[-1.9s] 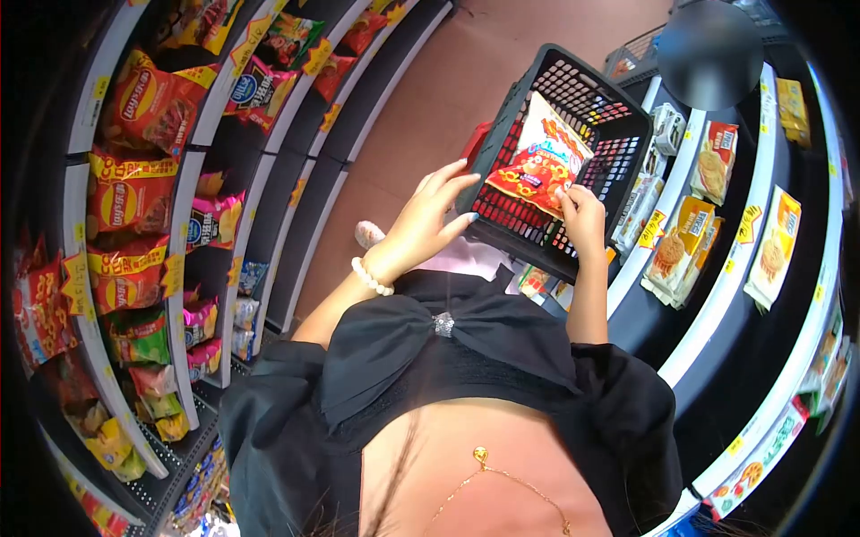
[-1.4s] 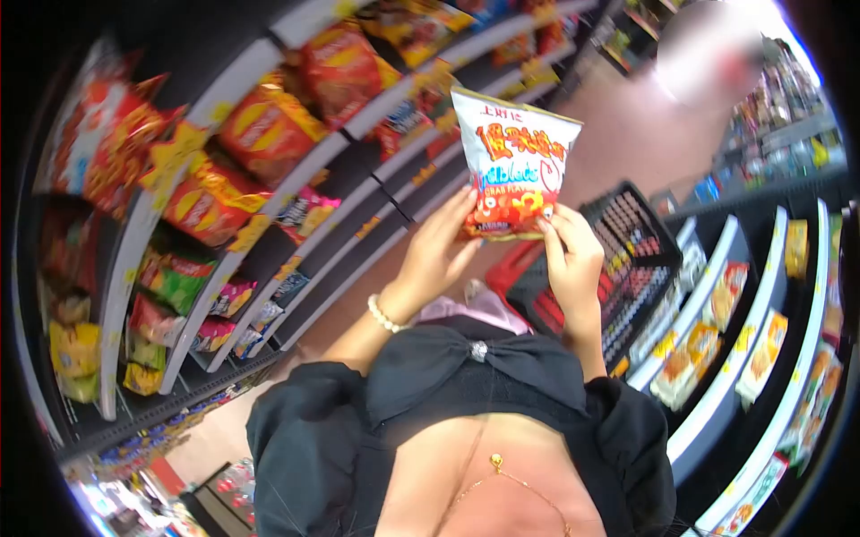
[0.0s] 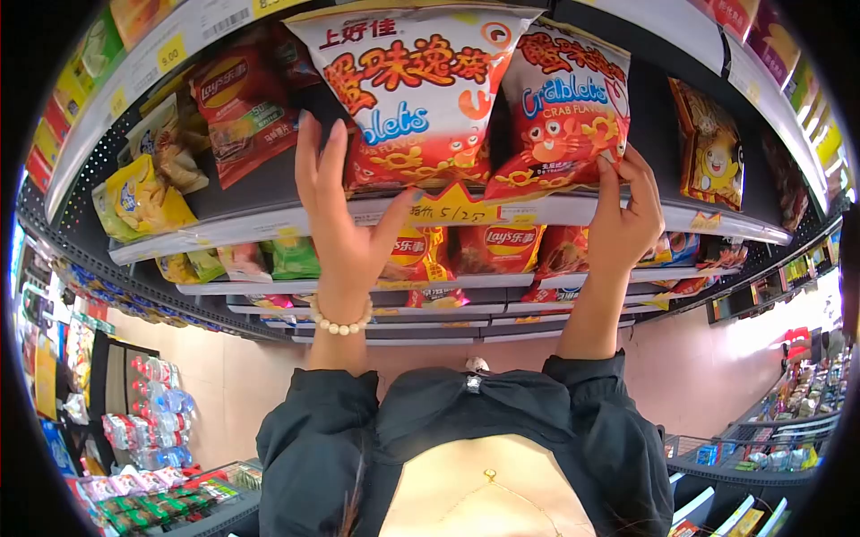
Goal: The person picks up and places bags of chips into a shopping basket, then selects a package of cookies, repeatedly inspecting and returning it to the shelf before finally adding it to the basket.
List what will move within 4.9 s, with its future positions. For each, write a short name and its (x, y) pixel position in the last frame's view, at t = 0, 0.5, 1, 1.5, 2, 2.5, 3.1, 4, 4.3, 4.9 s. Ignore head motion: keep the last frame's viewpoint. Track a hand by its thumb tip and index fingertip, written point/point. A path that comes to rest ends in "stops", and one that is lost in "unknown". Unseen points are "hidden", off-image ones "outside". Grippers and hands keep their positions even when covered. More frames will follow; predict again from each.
red and white crab chips bag: (564, 110) (572, 87) (568, 64) (552, 43) hidden hidden hidden hidden hidden hidden
red and white crab chips bag: (414, 97) (411, 92) (400, 97) (387, 89) (542, 76) (567, 94) (559, 96) stops
red and white crab chips bag: hidden hidden hidden hidden (401, 70) (423, 70) (405, 75) (393, 79) stops
red Lay's chips bag: (246, 110) (246, 110) (246, 110) (246, 110) (246, 110) (246, 110) (246, 110) (246, 110) (246, 110) (243, 128)
left hand: (409, 186)/(343, 126) (400, 167)/(345, 122) (387, 174)/(333, 137) (382, 170)/(331, 130) (505, 133)/(464, 61) (401, 130)/(358, 67) (347, 146)/(341, 106) (332, 275)/(332, 277) (229, 196)/(199, 176) (208, 190)/(201, 174)
right hand: (609, 161)/(614, 163) (599, 147)/(607, 140) (600, 109)/(609, 97) (587, 80)/(582, 60) (590, 142)/(627, 85) (587, 153)/(630, 102) (585, 170)/(619, 119) (556, 252)/(568, 236) (422, 264)/(421, 249) (329, 267)/(313, 248)

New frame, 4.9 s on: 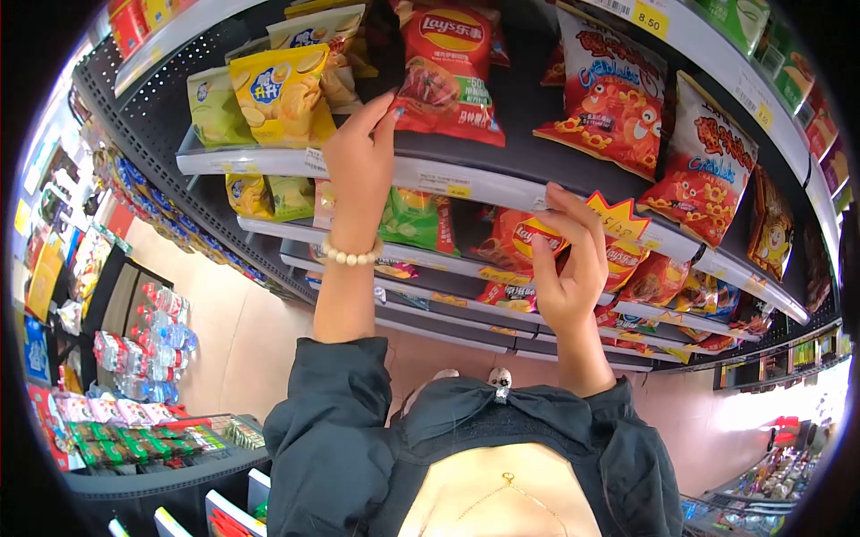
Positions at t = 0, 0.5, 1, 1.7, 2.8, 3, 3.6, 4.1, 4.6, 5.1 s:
red Lay's chips bag: (447, 72) (447, 148) (616, 277) (641, 493) (544, 486) (561, 495) hidden hidden hidden hidden
red Lay's chips bag: (494, 38) (494, 38) (494, 38) (494, 38) (494, 38) (494, 38) (494, 38) (472, 19) (463, 39) (438, 193)
left hand: (393, 114)/(390, 95) (376, 228)/(371, 205) (518, 309)/(533, 302) (608, 486)/(634, 473) (533, 486)/(541, 477) (531, 471)/(543, 463) (499, 274)/(520, 254) (448, 52)/(428, 25) (418, 52)/(411, 48) (352, 257)/(346, 256)
right hand: (538, 236)/(543, 213) (466, 264)/(518, 196) (594, 359)/(641, 313) (620, 505)/(627, 504) (533, 489)/(537, 494) (561, 492)/(561, 495) (634, 370)/(644, 357) (513, 319)/(516, 300) (526, 337)/(524, 321) (497, 358)/(535, 300)

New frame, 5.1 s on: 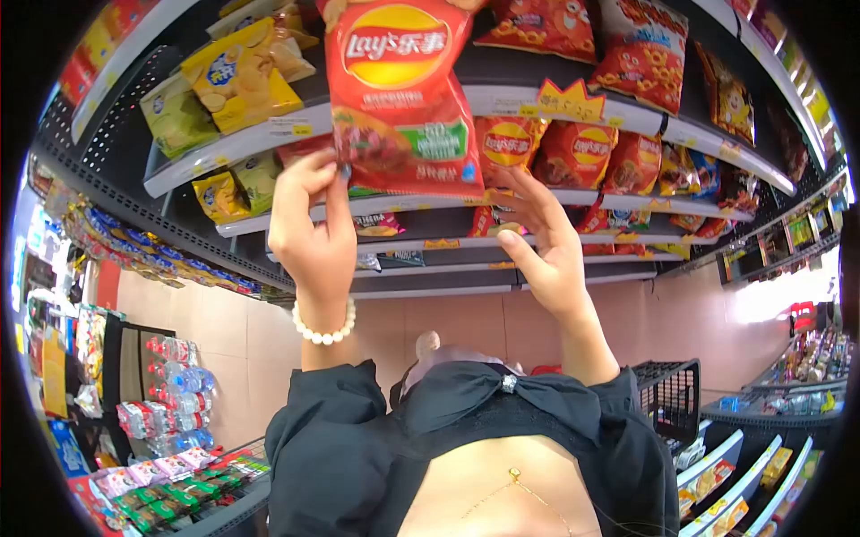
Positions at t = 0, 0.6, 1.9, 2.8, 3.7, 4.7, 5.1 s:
red Lay's chips bag: (400, 91) (597, 224) (629, 419) (606, 414) (683, 321) (388, 14) (384, 16)
left hand: (336, 175)/(330, 171) (499, 263)/(500, 261) (622, 364)/(628, 362) (623, 378)/(629, 375) (608, 340)/(622, 297) (369, 198)/(333, 146) (369, 222)/(349, 181)
right hand: (502, 237)/(519, 173) (597, 272)/(596, 226) (631, 419)/(628, 422) (597, 414)/(600, 417) (681, 347)/(682, 335) (400, 52)/outside (402, 48)/outside

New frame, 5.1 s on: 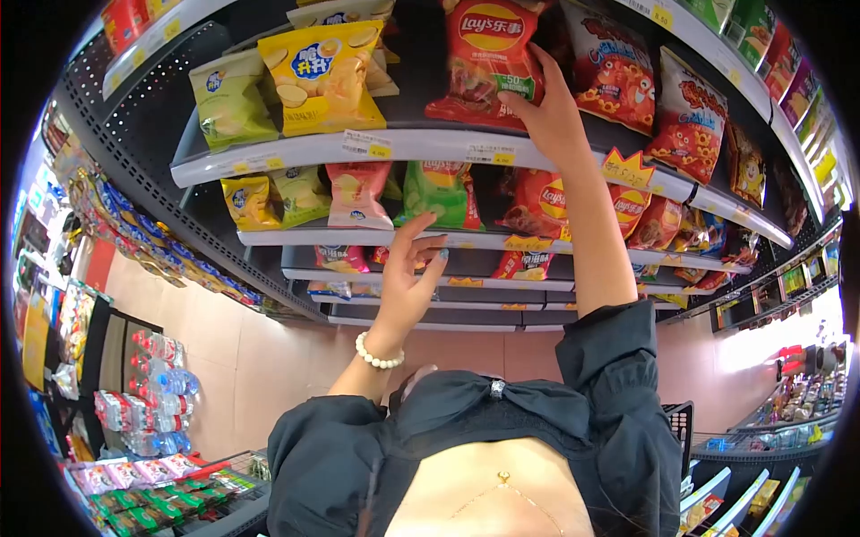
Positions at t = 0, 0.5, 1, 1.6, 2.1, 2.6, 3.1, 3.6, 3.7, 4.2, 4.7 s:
red Lay's chips bag: hidden hidden hidden (605, 449) (592, 449) (612, 450) (689, 426) (640, 245) (608, 193) (514, 52) (509, 41)
red Lay's chips bag: (489, 56) (498, 75) (498, 75) (498, 75) (498, 75) (498, 75) (498, 75) (498, 75) (498, 75) hidden hidden
left hand: (441, 260)/(426, 215) (467, 275)/(459, 235) (559, 325)/(571, 306) (630, 407)/(637, 400) (618, 416)/(623, 407) (630, 411)/(634, 403) (629, 391)/(641, 379) (588, 313)/(605, 279) (556, 277)/(568, 241) (439, 134)/(442, 101) (442, 91)/(443, 72)
right hand: (504, 93)/(533, 45) (529, 131)/(550, 83) (625, 350)/(631, 339) (607, 456)/(611, 463) (577, 447)/(576, 455) (603, 456)/(602, 459) (672, 445)/(679, 437) (642, 319)/(643, 277) (627, 280)/(637, 228) (508, 131)/(530, 86) (509, 86)/(531, 53)

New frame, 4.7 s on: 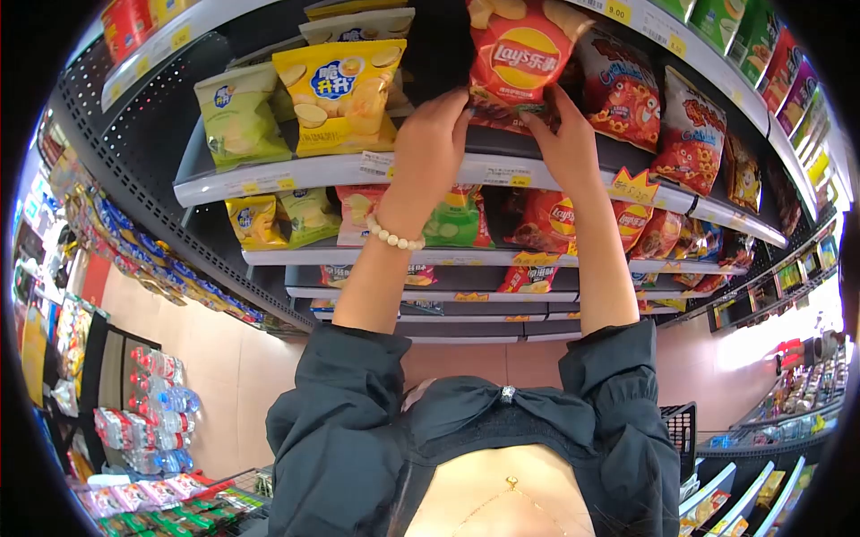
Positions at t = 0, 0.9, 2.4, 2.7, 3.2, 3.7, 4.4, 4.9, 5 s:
red Lay's chips bag: (521, 60) (456, 121) hidden hidden hidden hidden hidden hidden hidden
black shopping basket: (676, 436) (676, 436) (700, 464) (690, 466) (669, 469) (651, 470) (645, 472) stops
left hand: (465, 115)/(466, 95) (491, 355)/(501, 349) (672, 423)/(674, 426) (681, 407)/(681, 413) (658, 418)/(656, 423) (647, 418)/(646, 425) (640, 441)/(642, 447) (635, 461)/(632, 466) (631, 470)/(627, 475)
right hand: (527, 110)/(548, 76) (584, 362)/(585, 356) (621, 466)/(618, 474) (617, 467)/(605, 484) (597, 458)/(592, 464) (591, 451)/(584, 456) (594, 457)/(584, 461) (579, 462)/(570, 459) (555, 452)/(548, 450)

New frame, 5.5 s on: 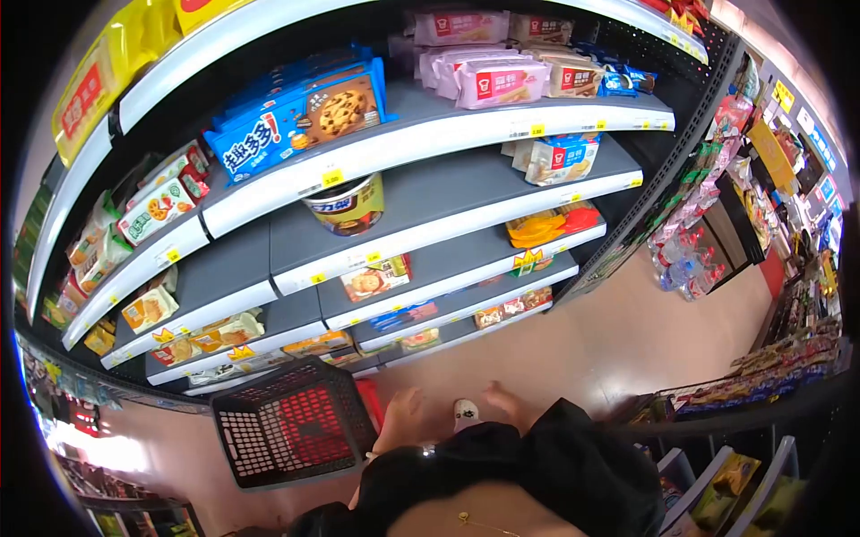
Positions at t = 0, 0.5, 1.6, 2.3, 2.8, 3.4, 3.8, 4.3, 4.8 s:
blue cookie package: (298, 124) (298, 124) (286, 138) (287, 313) (290, 424) (327, 421) (340, 414) (361, 420) (351, 420)
left hand: (422, 401)/(421, 388) (343, 317)/(336, 298) (223, 222)/(182, 198) (233, 354)/(224, 338) (270, 449)/(276, 446) (322, 433)/(323, 443) (340, 433)/(342, 436) (374, 455)/(370, 451) (347, 431)/(339, 438)
right hand: (481, 400)/(486, 399) (483, 342)/(482, 351) (351, 184)/(381, 117) (330, 326)/(335, 276) (320, 387)/(314, 364) (345, 455)/(332, 449) (352, 455)/(344, 453) (349, 454)/(341, 452) (347, 448)/(340, 445)

